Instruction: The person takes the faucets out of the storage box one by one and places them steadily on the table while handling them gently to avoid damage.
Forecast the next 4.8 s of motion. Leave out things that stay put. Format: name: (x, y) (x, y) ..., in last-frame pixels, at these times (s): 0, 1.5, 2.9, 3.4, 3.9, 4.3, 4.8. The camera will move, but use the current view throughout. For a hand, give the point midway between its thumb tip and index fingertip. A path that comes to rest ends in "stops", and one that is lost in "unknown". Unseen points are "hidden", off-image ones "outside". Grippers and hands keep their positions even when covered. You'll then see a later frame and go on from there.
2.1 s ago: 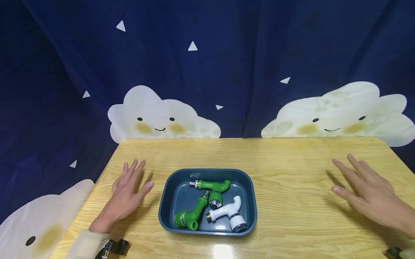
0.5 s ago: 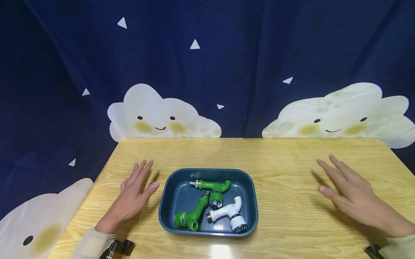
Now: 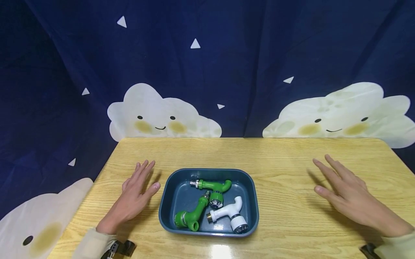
left hand: (159, 172) (166, 173) (173, 173) (175, 176) (177, 182) (177, 184) (179, 186)
right hand: (318, 172) (308, 176) (295, 180) (291, 181) (288, 180) stops

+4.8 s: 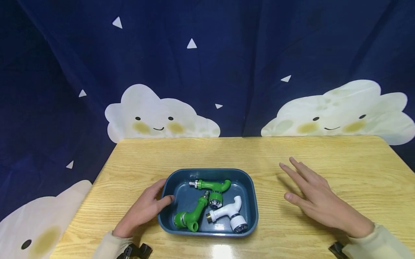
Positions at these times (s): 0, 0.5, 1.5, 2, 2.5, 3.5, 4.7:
right hand: (284, 180) (281, 180) (279, 182) (277, 182) (273, 181) (275, 180) (272, 181)

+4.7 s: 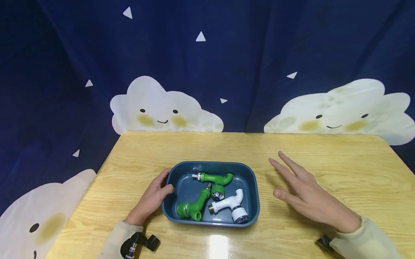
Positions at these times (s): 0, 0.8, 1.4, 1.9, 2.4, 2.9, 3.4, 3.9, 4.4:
right hand: (274, 176) (260, 175) (248, 183) (243, 188) (237, 190) (229, 193) (223, 196) (220, 200) (221, 202)

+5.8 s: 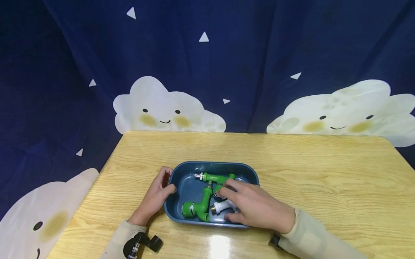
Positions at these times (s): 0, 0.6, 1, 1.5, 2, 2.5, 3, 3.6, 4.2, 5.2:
right hand: (223, 206) (225, 210) (225, 210) (227, 211) (230, 217) (230, 214) (228, 210) (228, 209) (228, 211) (229, 213)

